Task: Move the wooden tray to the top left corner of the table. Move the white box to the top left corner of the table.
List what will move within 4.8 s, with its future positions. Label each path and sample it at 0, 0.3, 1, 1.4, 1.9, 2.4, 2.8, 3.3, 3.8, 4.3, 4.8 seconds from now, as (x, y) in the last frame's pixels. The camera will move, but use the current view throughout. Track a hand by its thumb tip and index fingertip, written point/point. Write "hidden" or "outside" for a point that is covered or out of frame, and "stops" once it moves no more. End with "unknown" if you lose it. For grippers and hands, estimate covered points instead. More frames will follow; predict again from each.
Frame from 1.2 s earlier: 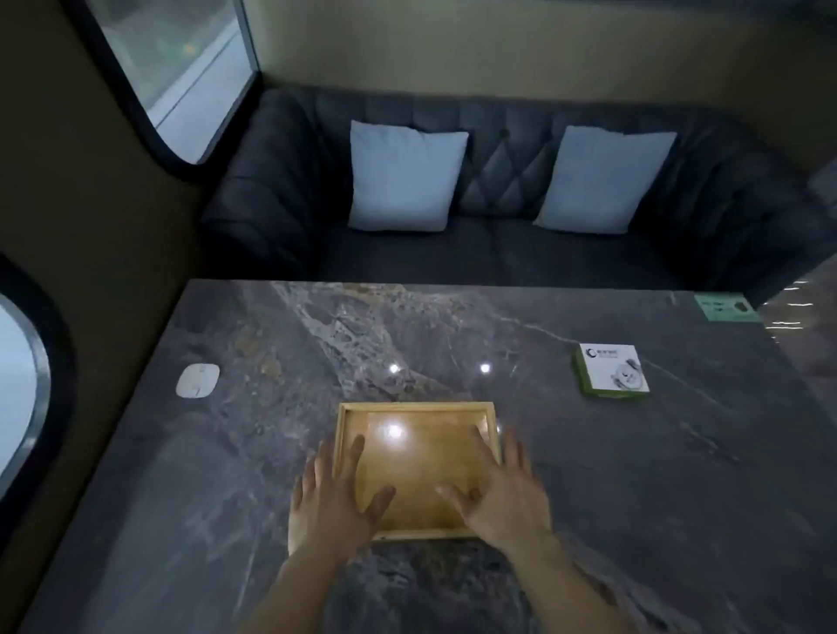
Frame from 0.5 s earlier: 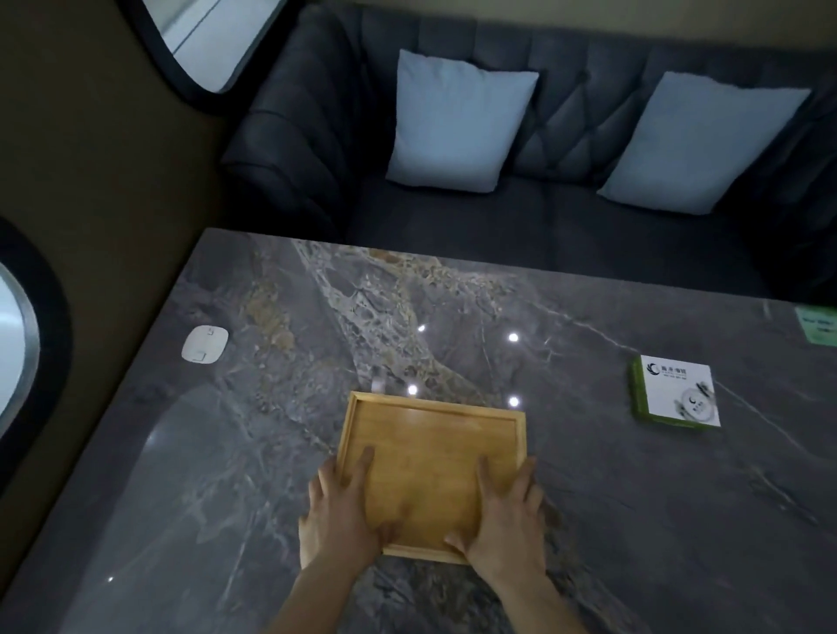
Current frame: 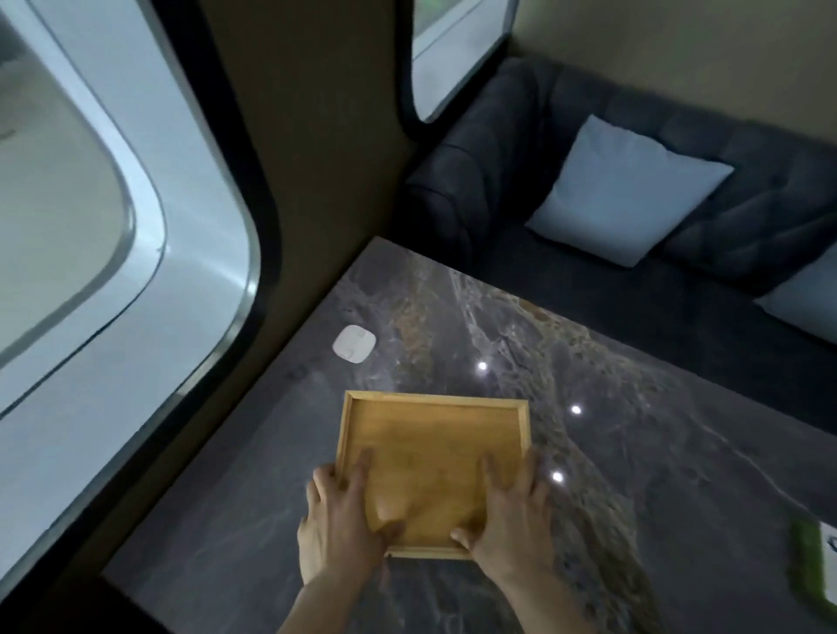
wooden tray: (433, 471) (341, 432) (323, 403) (323, 402) (323, 394) (321, 395) (323, 381) stops
white box with green sides: (821, 567) (821, 567) (821, 567) (821, 567) (821, 567) (821, 567) (821, 567) (821, 567) outside (782, 543) (613, 430)
left hand: (409, 519)/(364, 443) (329, 482)/(270, 446) (305, 444)/(264, 437) (326, 434)/(285, 413) (353, 445)/(318, 396) (354, 438)/(316, 392) (390, 452)/(356, 401) (674, 561)/(638, 500) outside (821, 586)/(812, 503) (631, 479)/(640, 412)
right hand: (444, 526)/(485, 444) (383, 452)/(377, 377) (337, 387)/(328, 342) (340, 409)/(333, 355) (364, 415)/(338, 370) (370, 428)/(365, 357) (475, 489)/(517, 452) outside outside (811, 592)/outside (636, 472)/(663, 424)

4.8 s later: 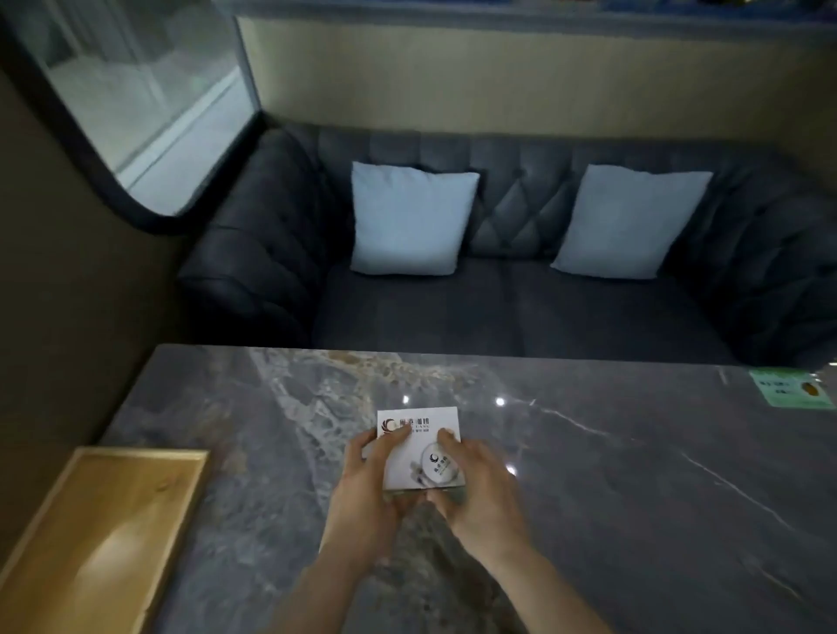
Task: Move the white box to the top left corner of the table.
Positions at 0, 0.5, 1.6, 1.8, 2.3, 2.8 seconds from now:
white box with green sides: (420, 448) (205, 427) (187, 364) (179, 363) (167, 358) (164, 353)
left hand: (426, 497)/(409, 430) (192, 457)/(178, 423) (222, 384)/(218, 358) (206, 394)/(207, 369) (191, 377)/(193, 359) (190, 369)/(191, 344)
right hand: (430, 487)/(440, 428) (195, 457)/(254, 390) (222, 420)/(266, 378) stops

